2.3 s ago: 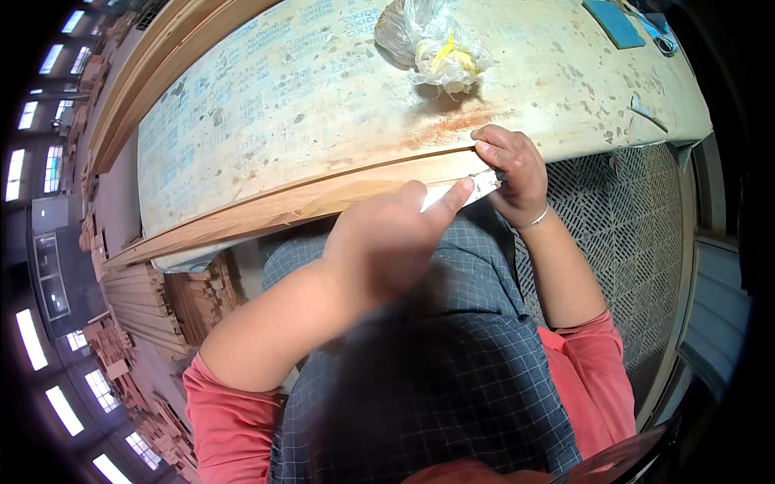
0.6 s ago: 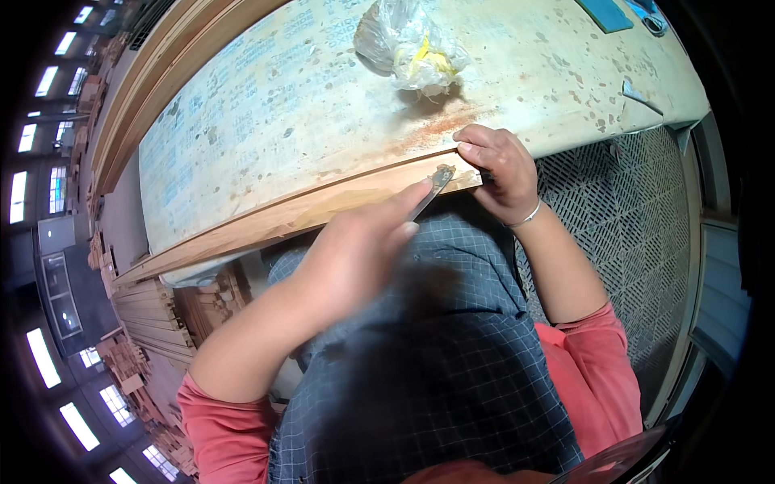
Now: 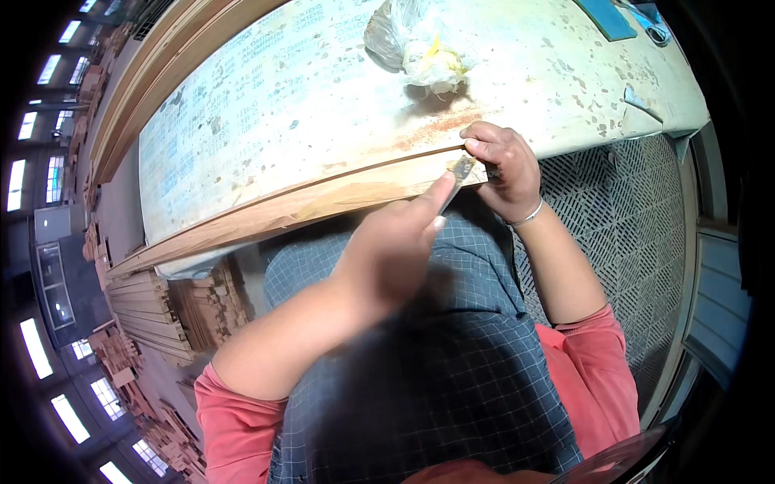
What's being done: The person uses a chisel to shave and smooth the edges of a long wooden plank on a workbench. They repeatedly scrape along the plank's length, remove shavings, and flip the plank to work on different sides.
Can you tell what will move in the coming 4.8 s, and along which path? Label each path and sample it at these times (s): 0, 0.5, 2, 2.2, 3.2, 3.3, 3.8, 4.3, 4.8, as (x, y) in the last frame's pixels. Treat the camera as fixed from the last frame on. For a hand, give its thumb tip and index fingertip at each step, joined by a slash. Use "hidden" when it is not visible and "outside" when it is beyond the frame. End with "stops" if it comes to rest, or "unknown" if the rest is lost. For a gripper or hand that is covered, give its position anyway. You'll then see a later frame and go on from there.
long wooden plank: (303, 204) (305, 203) (276, 208) (279, 204) (278, 200) (274, 199) (278, 202) (274, 209) (271, 210)
flat metal chisel: (455, 181) (290, 215) (258, 249) (273, 247) (270, 240) (260, 232) (263, 246) (286, 241) (312, 249)
left hand: (433, 222)/(444, 177) (292, 242)/(286, 205) (268, 274)/(252, 249) (282, 277)/(263, 252) (286, 279)/(267, 242) (273, 269)/(254, 236) (276, 281)/(258, 247) (280, 279)/(281, 242) (306, 291)/(305, 247)
right hand: (480, 165)/(468, 142) (479, 166)/(473, 142) (498, 168)/(492, 136) (508, 156)/(500, 124) (515, 152)/(498, 118) (516, 154)/(498, 119) (509, 159)/(495, 123) (496, 160)/(486, 134) (502, 155)/(494, 133)

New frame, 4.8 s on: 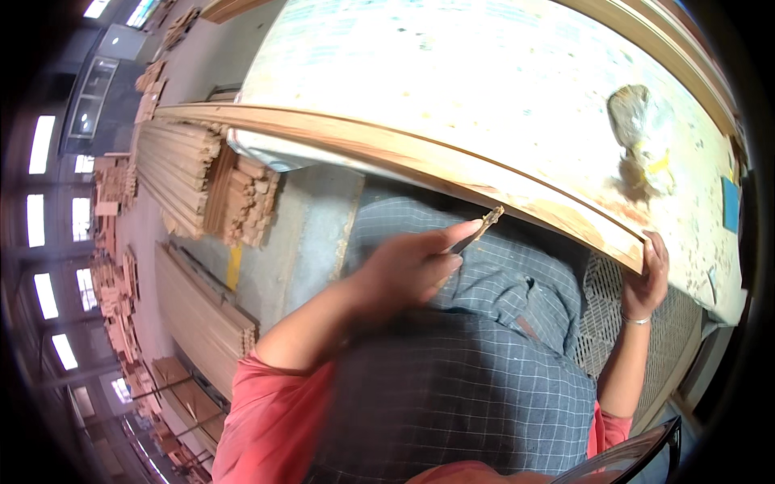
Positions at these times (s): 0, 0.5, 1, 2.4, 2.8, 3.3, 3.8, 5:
long wooden plank: (418, 156) (429, 135) (407, 133) (404, 136) (404, 135) (405, 134) (425, 141) (458, 150)
flat metal chisel: (478, 230) (413, 212) (346, 119) (420, 158) (406, 164) (348, 168) (409, 156) (436, 159)
left hand: (446, 265)/(469, 223) (392, 255)/(400, 215) (350, 150)/(339, 115) (404, 189)/(407, 146) (410, 184)/(376, 134) (350, 195)/(330, 149) (395, 195)/(404, 156) (424, 192)/(428, 153)
right hand: (631, 253)/(647, 241) (711, 283)/(720, 259) (579, 214)/(588, 158) (555, 202)/(564, 153) (555, 203)/(564, 152) (555, 201)/(564, 152) (552, 200)/(564, 152) (604, 228)/(624, 173)

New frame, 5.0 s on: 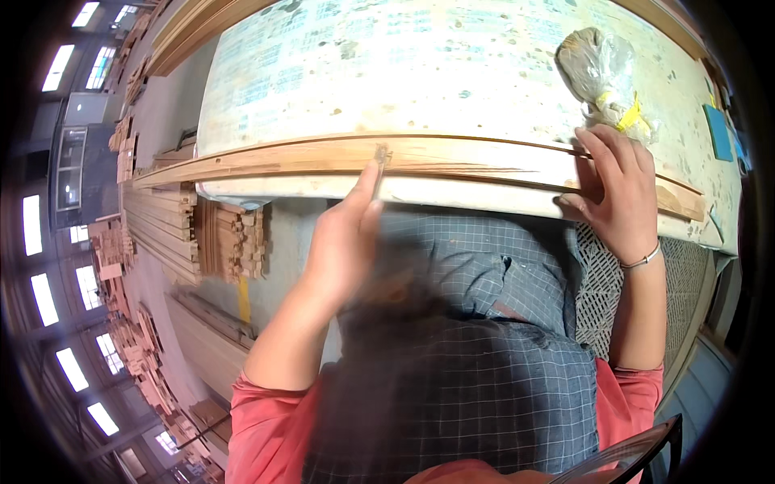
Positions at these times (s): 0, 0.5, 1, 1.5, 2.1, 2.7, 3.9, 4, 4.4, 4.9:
long wooden plank: (400, 154) (421, 155) (439, 156) (451, 155) (432, 156) (423, 155) (338, 153) (339, 152) (351, 157) (353, 159)
flat metal chisel: (379, 169) (513, 180) (518, 177) (494, 171) (397, 169) (349, 170) (296, 182) (290, 192) (288, 173) (309, 163)
left hand: (373, 206)/(371, 165) (484, 226)/(496, 179) (474, 220)/(506, 177) (470, 217)/(485, 170) (394, 203)/(391, 160) (348, 198)/(343, 162) (307, 212)/(288, 183) (299, 225)/(282, 198) (287, 202)/(283, 172) (312, 202)/(301, 167)
right hand: (578, 197)/(585, 134) (585, 193)/(598, 147) (579, 196)/(594, 147) (578, 192)/(592, 148) (578, 197)/(591, 147) (583, 197)/(595, 149) (477, 178)/(466, 106) (475, 179)/(476, 126) (542, 198)/(548, 146) (543, 201)/(550, 148)

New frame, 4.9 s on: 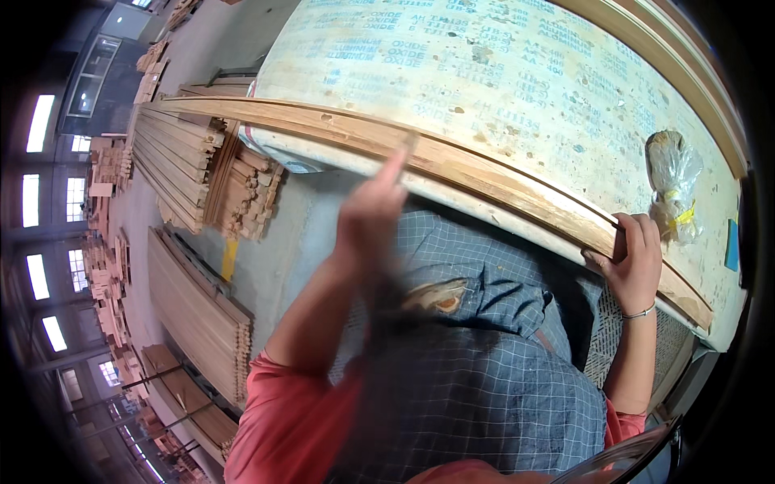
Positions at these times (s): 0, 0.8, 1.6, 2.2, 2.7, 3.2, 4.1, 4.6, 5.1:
long wooden plank: (436, 160) (423, 153) (432, 154) (424, 153) (433, 154) (431, 154) (431, 154) (423, 151) (425, 150)
flat metal chisel: (407, 150) (326, 136) (374, 136) (365, 147) (295, 134) (286, 147) (313, 135) (271, 132) (355, 150)
left hand: (395, 192)/(397, 152) (324, 166)/(327, 142) (369, 174)/(364, 134) (353, 178)/(355, 144) (297, 156)/(288, 126) (289, 168)/(283, 144) (315, 161)/(308, 132) (273, 152)/(268, 126) (333, 176)/(342, 144)
right hand: (597, 258)/(620, 218) (603, 257)/(623, 219) (601, 257)/(621, 217) (601, 253)/(621, 216) (625, 268)/(648, 230) stops

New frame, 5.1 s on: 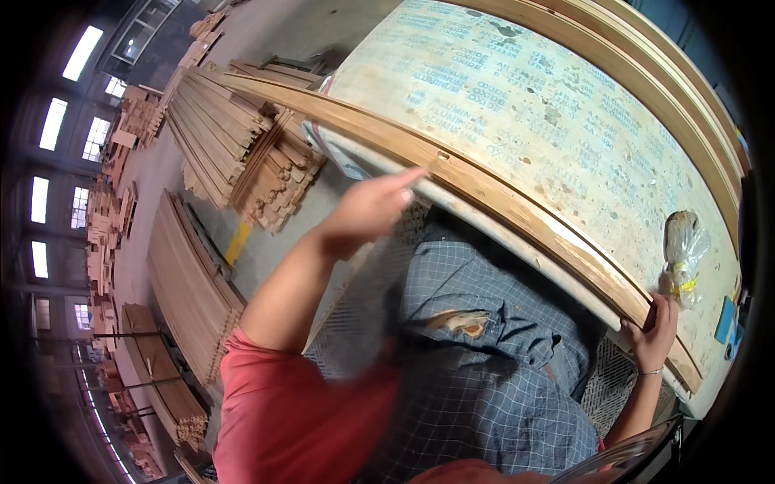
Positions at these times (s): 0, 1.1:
flat metal chisel: (427, 171) (376, 137)
left hand: (403, 189)/(415, 161) (369, 160)/(375, 133)

